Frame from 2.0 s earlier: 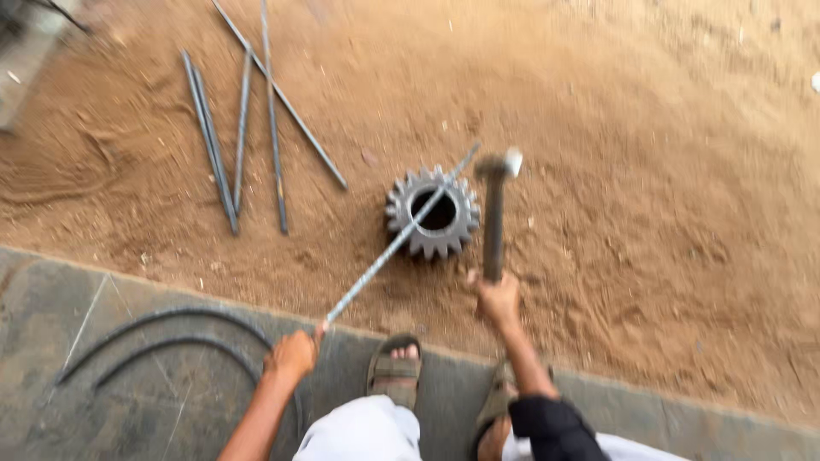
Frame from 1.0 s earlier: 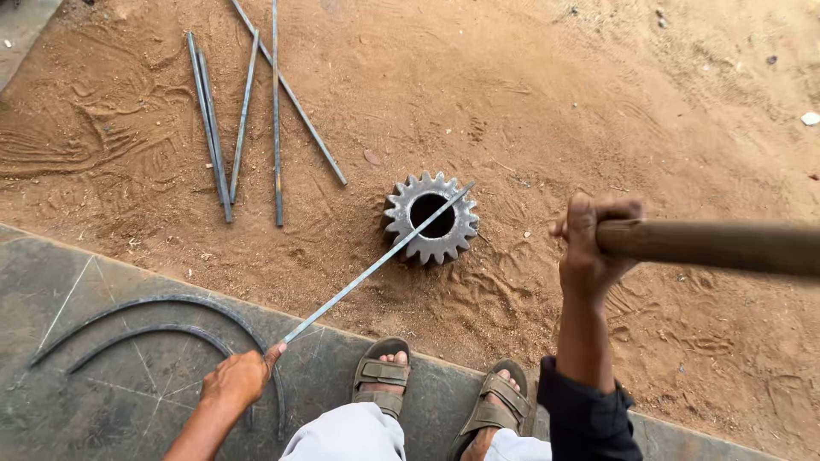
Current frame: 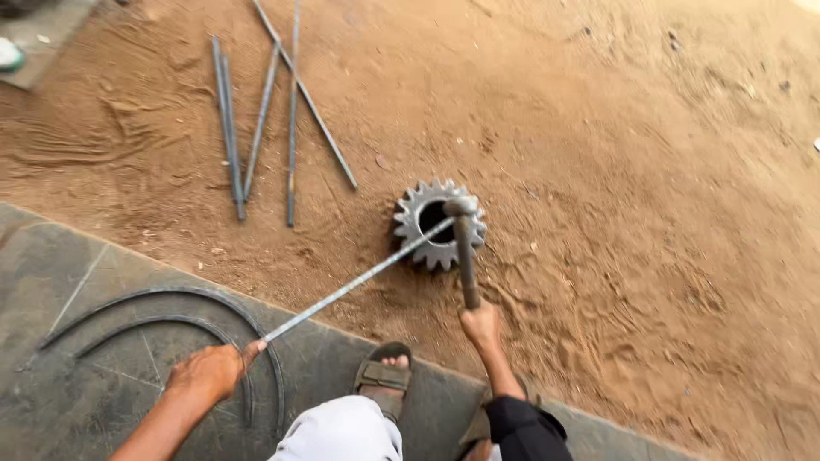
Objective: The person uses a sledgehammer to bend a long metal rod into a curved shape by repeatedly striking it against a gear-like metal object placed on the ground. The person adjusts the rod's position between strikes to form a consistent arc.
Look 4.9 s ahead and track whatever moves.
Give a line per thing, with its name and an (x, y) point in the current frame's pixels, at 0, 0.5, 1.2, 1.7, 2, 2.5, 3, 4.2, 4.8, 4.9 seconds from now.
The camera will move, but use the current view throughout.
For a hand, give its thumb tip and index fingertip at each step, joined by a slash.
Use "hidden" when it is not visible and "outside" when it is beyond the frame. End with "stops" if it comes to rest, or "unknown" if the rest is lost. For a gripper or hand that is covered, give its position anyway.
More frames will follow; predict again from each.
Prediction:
wooden-handled sledgehammer: (465, 250) (621, 285) (490, 236) (460, 283) (461, 293) (454, 300) (694, 290) (501, 211) (484, 229) (519, 202)
long square metal rod: (363, 278) (356, 277) (347, 274) (417, 226) (446, 212) (462, 197) (463, 204) (425, 233) (411, 241) (411, 243)
left hand: (258, 340)/(229, 364) (243, 341)/(212, 365) (230, 336)/(198, 358) (324, 300)/(314, 311) (377, 292)/(369, 293) (382, 290)/(372, 297) (382, 294)/(373, 312) (347, 310)/(339, 323) (328, 319)/(313, 337) (324, 320)/(309, 337)
right hand: (458, 295)/(460, 289) (501, 238)/(506, 250) (476, 269)/(482, 278) (452, 339)/(455, 349) (450, 337)/(461, 346) (434, 329)/(442, 343) (539, 256)/(545, 259) (471, 272)/(477, 278) (451, 282)/(464, 288) (475, 267)/(482, 273)

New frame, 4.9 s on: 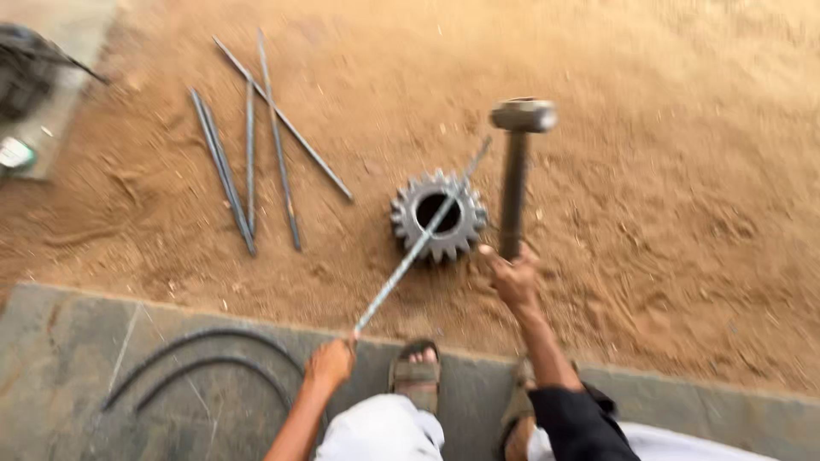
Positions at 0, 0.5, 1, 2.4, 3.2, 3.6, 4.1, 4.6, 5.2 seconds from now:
wooden-handled sledgehammer: (515, 179) (467, 238) (522, 223) (467, 239) (482, 265) (489, 258) (492, 263) stops
long square metal rod: (422, 241) (412, 255) (405, 259) (364, 286) (350, 294) (228, 262) (235, 214) (179, 256) (183, 258)
left hand: (355, 331)/(345, 350) (340, 341)/(329, 360) (328, 350)/(315, 372) (272, 369)/(250, 389) (250, 366)/(221, 389) (125, 352)/(62, 364) (185, 216)/(133, 211) (86, 290)/(20, 288) (103, 294)/(40, 293)
right hand: (485, 252)/(494, 256) (468, 278)/(472, 280) (478, 242)/(485, 252) (475, 271)/(483, 268) (491, 314)/(496, 310) (498, 311)/(499, 312) (501, 319)/(502, 320) (491, 323)/(493, 329) (490, 322)/(493, 320)

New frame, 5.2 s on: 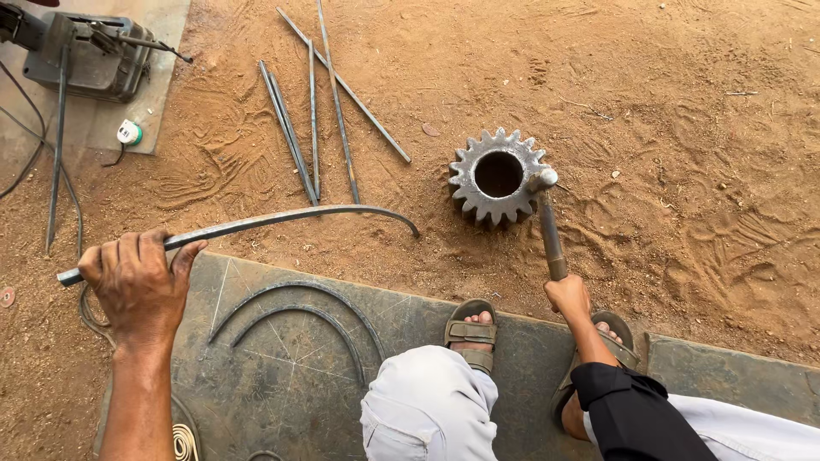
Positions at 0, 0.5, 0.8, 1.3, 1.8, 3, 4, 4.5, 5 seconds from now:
wooden-handled sledgehammer: (550, 230) (552, 227) (556, 224) (553, 225) (545, 225) (600, 166) (778, 193) (716, 90) (558, 175)
long square metal rod: (263, 219) (301, 200) (335, 142) (368, 84) (489, 180) (494, 198) (478, 209) (465, 217) (451, 232)
left hand: (204, 248)/(160, 246) (265, 216)/(207, 212) (380, 154)/(377, 152) (430, 210)/(432, 222) (451, 249)/(434, 252) (450, 244)/(440, 263) (433, 253)/(422, 271) (424, 259)/(409, 276) (422, 262)/(411, 280)
right hand: (551, 287)/(554, 285) (555, 282)/(556, 288) (559, 275)/(565, 284) (554, 279)/(560, 283) (551, 280)/(554, 288) (574, 237)/(574, 235) (607, 195)/(604, 183) (611, 185)/(614, 191) (542, 240)/(544, 241)

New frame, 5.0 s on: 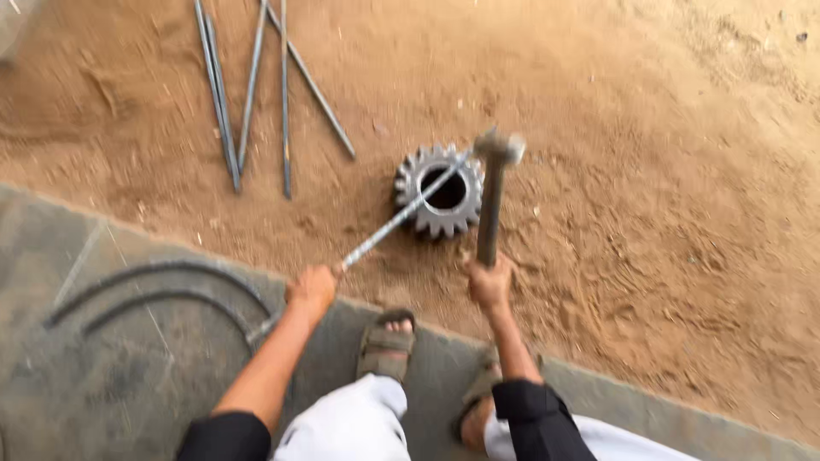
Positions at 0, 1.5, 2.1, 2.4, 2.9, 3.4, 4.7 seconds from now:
wooden-handled sledgehammer: (491, 199) (587, 148) (501, 200) (704, 219) (469, 175) (468, 223) (463, 264)
long square metal rod: (378, 236) (363, 250) (346, 250) (337, 250) (331, 254) (329, 255) (442, 193)
left hand: (343, 262)/(326, 279) (311, 282)/(293, 295) (287, 286)/(261, 301) (276, 279)/(247, 295) (276, 279)/(246, 294) (269, 282)/(241, 296) (388, 255)/(365, 286)
right hand: (467, 257)/(468, 259) (524, 236)/(525, 246) (470, 267)/(478, 263) (534, 201)/(546, 207) (470, 246)/(478, 243) (467, 268)/(471, 268) (446, 300)/(454, 312)

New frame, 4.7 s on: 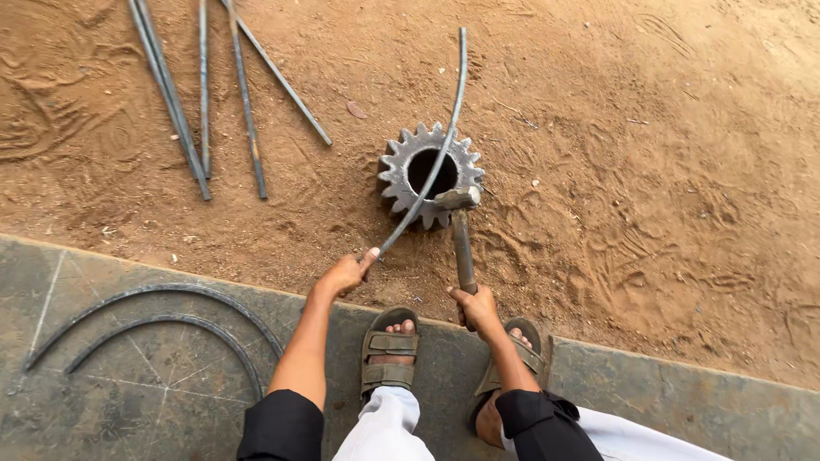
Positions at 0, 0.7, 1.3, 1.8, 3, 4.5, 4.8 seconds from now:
wooden-handled sledgehammer: (463, 247) (590, 168) (523, 176) (458, 208) (740, 201) (697, 153) (520, 179)
long square metal rod: (433, 174) (430, 180) (421, 184) (403, 203) (377, 222) (332, 246) (320, 245)
left hand: (383, 247)/(363, 281) (373, 235)/(357, 248) (363, 243)/(352, 252) (346, 259)/(331, 270) (322, 277)/(308, 287) (274, 287)/(255, 299) (263, 285)/(249, 296)
right hand: (448, 287)/(458, 298) (542, 252)/(539, 241) (506, 235)/(499, 239) (461, 232)/(464, 244) (595, 207)/(578, 192) (533, 207)/(527, 211) (492, 235)/(492, 247)

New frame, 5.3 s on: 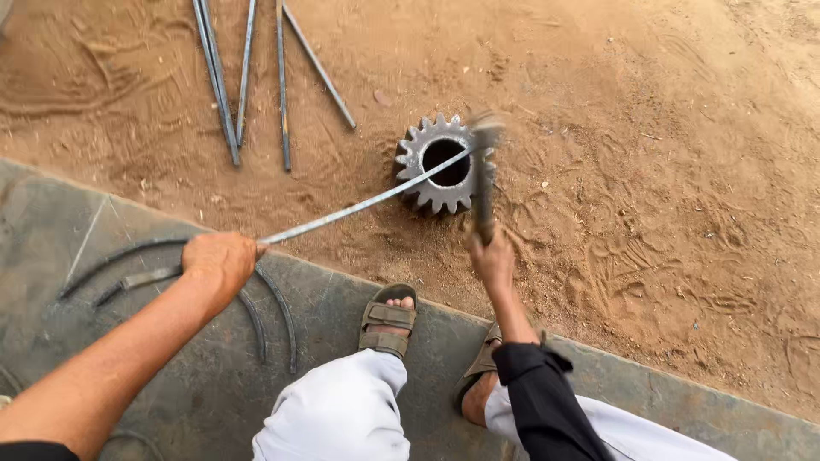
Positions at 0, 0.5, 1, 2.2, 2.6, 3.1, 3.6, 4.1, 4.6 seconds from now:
wooden-handled sledgehammer: (483, 182) (587, 145) (484, 218) (467, 220) (466, 224) (473, 226) (474, 232) (471, 231) (471, 225)
long square metal rod: (320, 223) (313, 214) (329, 221) outside (332, 152) (418, 175) (429, 172) (437, 171) (437, 172)
left hand: (266, 249)/(244, 261) (250, 241)/(234, 246) (275, 257)/(242, 267) outside/(372, 30) (222, 86)/(240, 119) (330, 200)/(342, 198) (356, 215)/(363, 215) (354, 212)/(356, 206) (356, 222)/(358, 218)
right hand: (474, 226)/(476, 232) (500, 204)/(498, 214) (468, 258)/(476, 270) (456, 262)/(463, 276) (453, 265)/(458, 279) (459, 271)/(465, 286) (459, 276)/(467, 286) (456, 277)/(465, 285) (459, 264)/(473, 265)

